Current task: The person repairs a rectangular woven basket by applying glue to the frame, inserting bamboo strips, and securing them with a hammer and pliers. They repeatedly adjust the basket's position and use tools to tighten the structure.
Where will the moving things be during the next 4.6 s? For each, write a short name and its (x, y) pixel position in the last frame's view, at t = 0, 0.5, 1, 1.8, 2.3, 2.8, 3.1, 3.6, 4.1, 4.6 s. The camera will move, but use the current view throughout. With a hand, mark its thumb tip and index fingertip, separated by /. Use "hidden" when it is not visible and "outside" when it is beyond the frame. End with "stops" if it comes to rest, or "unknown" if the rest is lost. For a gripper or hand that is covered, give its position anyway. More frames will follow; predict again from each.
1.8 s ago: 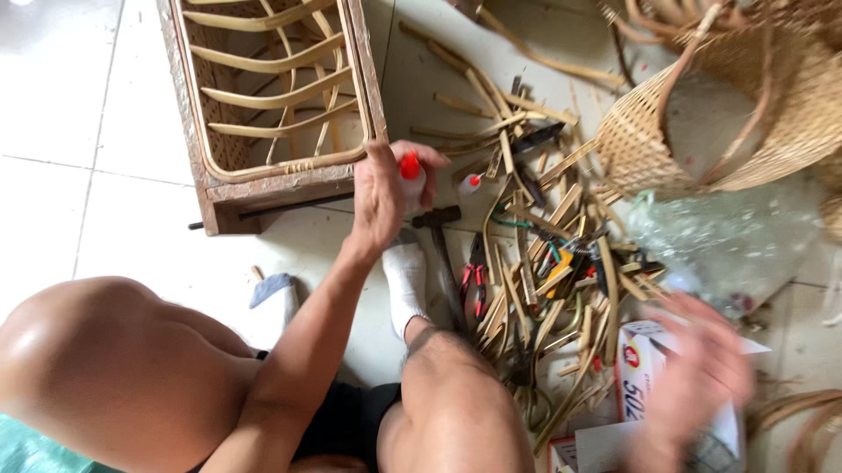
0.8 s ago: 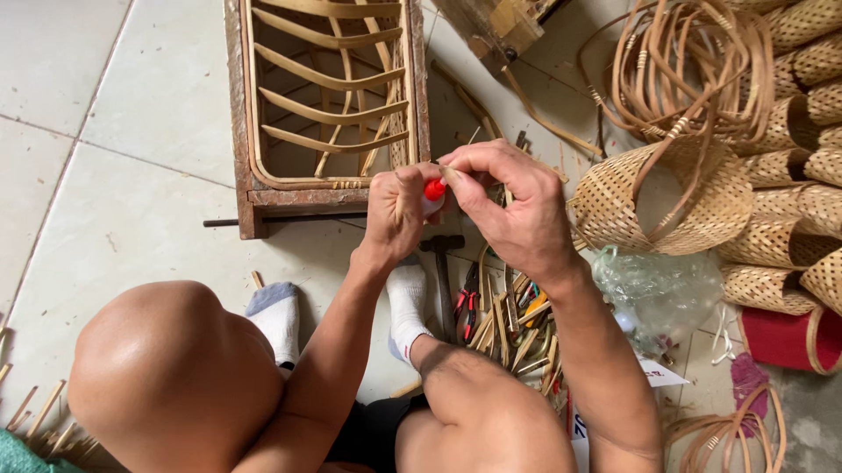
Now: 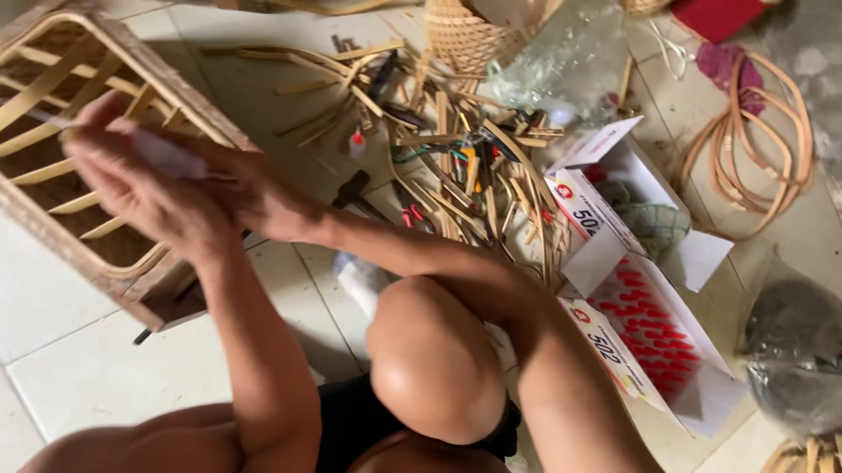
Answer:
small glue bottle with red nozzle: (160, 154) (177, 168) (219, 167) (273, 159) hidden hidden hidden (191, 185) (183, 178) (175, 191)
green-handled scissors: (434, 152) (434, 152) (434, 152) (331, 100) (285, 150) (258, 193) (255, 166) (207, 173) (168, 166) (297, 148)
left hand: (87, 164)/(119, 107) (108, 146)/(148, 125) (168, 136)/(186, 126) (285, 143)/(264, 116) (195, 161)/(188, 132) (176, 148)/(175, 123) (184, 148)/(174, 127) (165, 161)/(124, 128) (154, 159)/(126, 126) (125, 160)/(98, 125)
right hand: (189, 155)/(173, 93) (403, 141)/(398, 129) (477, 159)/(481, 148) (376, 84)/(377, 69) (295, 131)/(292, 128) (256, 187)/(250, 166) (270, 180)/(263, 161) (219, 195)/(233, 143) (182, 188)/(208, 143) (286, 151)/(300, 141)

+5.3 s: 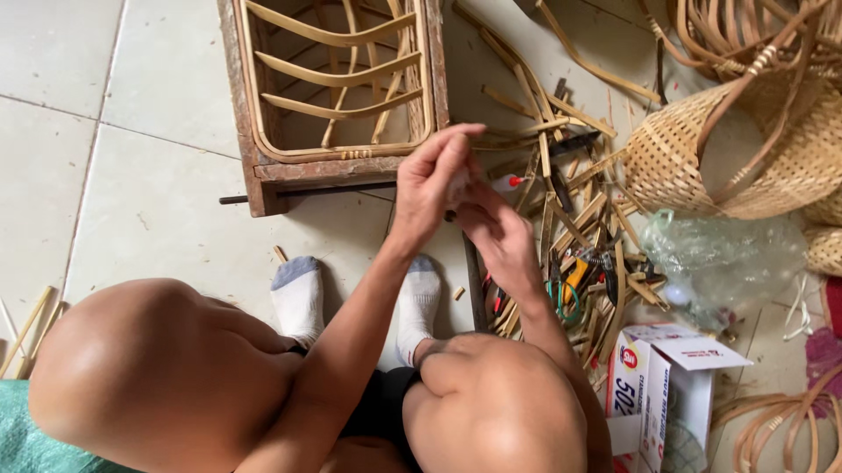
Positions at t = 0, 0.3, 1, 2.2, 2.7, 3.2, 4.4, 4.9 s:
small glue bottle with red nozzle: (459, 187) (420, 159) (417, 77) (419, 141) (417, 166) (410, 147) (330, 151) (295, 157)
left hand: (457, 140)/(474, 124) (411, 114)/(432, 112) unknown
right hand: (477, 221)/(480, 194) (415, 174)/(418, 156) (412, 73)/(423, 92) (413, 142)/(424, 156) (411, 176)/(422, 173) (421, 162)/(415, 127) (344, 164)/(331, 135) (313, 169)/(294, 141)

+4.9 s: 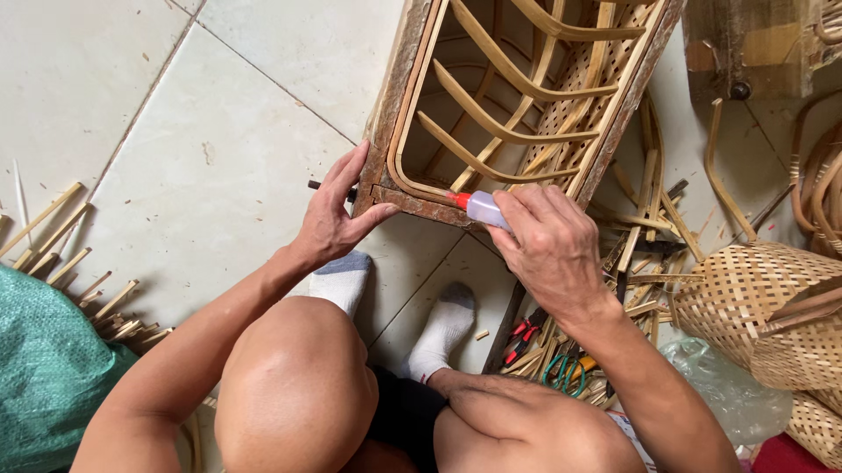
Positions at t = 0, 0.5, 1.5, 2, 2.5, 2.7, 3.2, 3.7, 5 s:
small glue bottle with red nozzle: (484, 208) (479, 118) outside outside outside outside outside outside (688, 201)
wooden mold holding a rectangular woven basket with bamboo ribs: (524, 81) (524, 81) (524, 81) (524, 81) (524, 81) (524, 81) (524, 81) (524, 81) (472, 34)
left hand: (394, 211)/(365, 138) (388, 217)/(363, 132) (376, 211)/(363, 125) (377, 209)/(366, 121) (373, 204)/(368, 116) (372, 201)/(371, 112) (370, 202)/(373, 110) (375, 200)/(376, 113) (329, 185)/(311, 171)
right hand: (493, 226)/(497, 197) (500, 115)/(492, 91) outside unknown

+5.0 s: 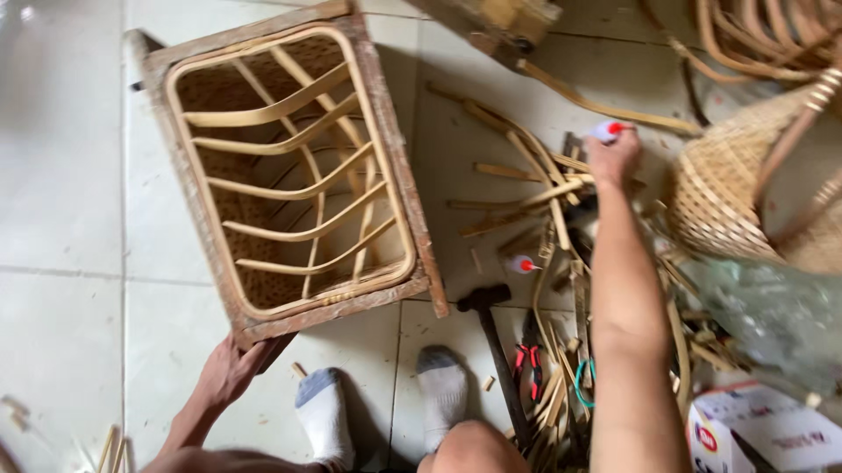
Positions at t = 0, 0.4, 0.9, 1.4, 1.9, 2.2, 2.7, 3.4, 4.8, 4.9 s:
small glue bottle with red nozzle: (606, 131) (593, 111) stops
wooden mold holding a rectangular woven basket with bamboo ribs: (289, 171) (302, 174) (245, 181) (222, 180) (237, 194) (236, 212) (193, 239) (190, 234) (61, 225) (16, 226)
left hand: (265, 337)/(258, 331) (269, 334)/(255, 329) (54, 274)/(54, 268) (153, 303)/(168, 286) (91, 329)/(149, 308) (59, 389)/(80, 373) (175, 358)/(161, 348) (110, 354)/(142, 365) (225, 307)/(207, 288) (192, 301)/(171, 279)
right hand: (589, 139)/(606, 129) (474, 251)/(471, 222) (334, 303)/(324, 285) (404, 172)/(392, 131) (406, 226)/(397, 191) (384, 264)/(373, 237) (365, 304)/(356, 279) (377, 315)/(375, 277) (270, 289)/(256, 268) (239, 288)/(225, 258)

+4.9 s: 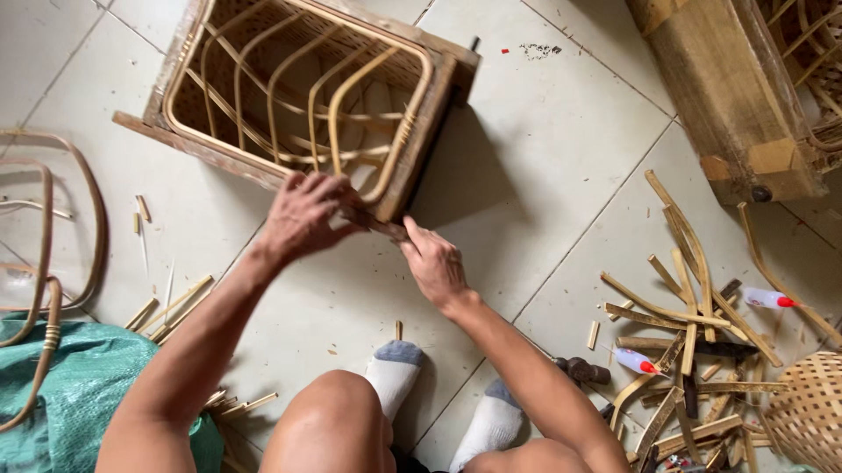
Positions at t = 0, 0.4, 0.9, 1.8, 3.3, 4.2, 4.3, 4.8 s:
small glue bottle with red nozzle: (766, 298) (766, 298) (766, 298) (766, 298) (766, 298) (808, 320) (817, 317) (436, 200)
wooden mold holding a rectangular woven basket with bamboo ribs: (300, 95) (281, 87) (275, 114) (255, 152) (298, 181) (268, 187) stops
dark metal hammer: (575, 378) (575, 378) (575, 378) (530, 357) (529, 349) (522, 368) stops
left hand: (362, 235)/(360, 206) (388, 233)/(361, 173) (350, 234)/(334, 222) (290, 267)/(268, 231) (303, 260)/(294, 234) (315, 258)/(301, 238) (306, 261)/(289, 240) (221, 278)/(161, 265)
right hand: (403, 250)/(410, 220) (468, 325)/(481, 294) (512, 428)/(527, 406) (515, 371)/(517, 380) (529, 366)/(548, 349) (794, 304)/(808, 311) (800, 300)/(816, 307) (420, 229)/(429, 217)

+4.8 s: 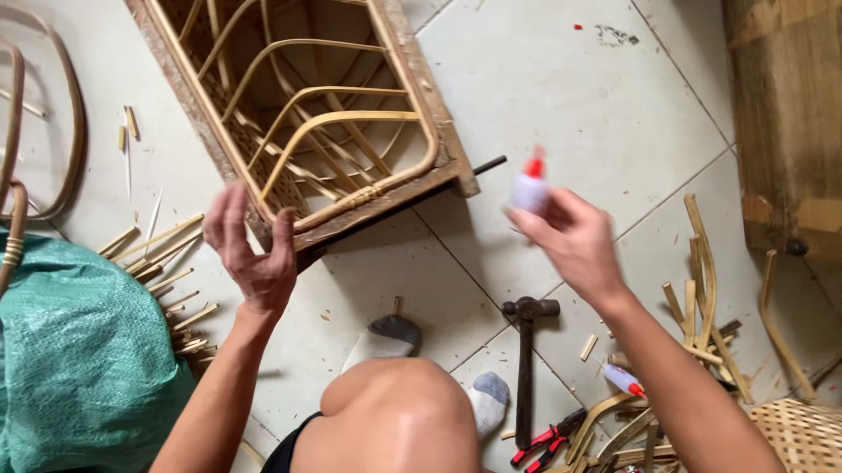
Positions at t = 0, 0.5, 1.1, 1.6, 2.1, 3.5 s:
small glue bottle with red nozzle: (530, 188) (415, 94) (420, 90) (423, 113) (432, 132) (442, 152)
wooden mold holding a rectangular woven basket with bamboo ribs: (303, 105) (320, 119) (324, 120) (313, 119) (315, 116) (300, 111)
left hand: (291, 211)/(236, 183) (261, 200)/(220, 175) (262, 198)/(218, 171) (260, 199)/(219, 173) (263, 200)/(221, 174) (249, 195)/(211, 170)
right hand: (521, 216)/(524, 204) (397, 96)/(414, 111) (403, 86)/(420, 107) (409, 112)/(424, 130) (419, 128)/(433, 145) (427, 157)/(441, 166)

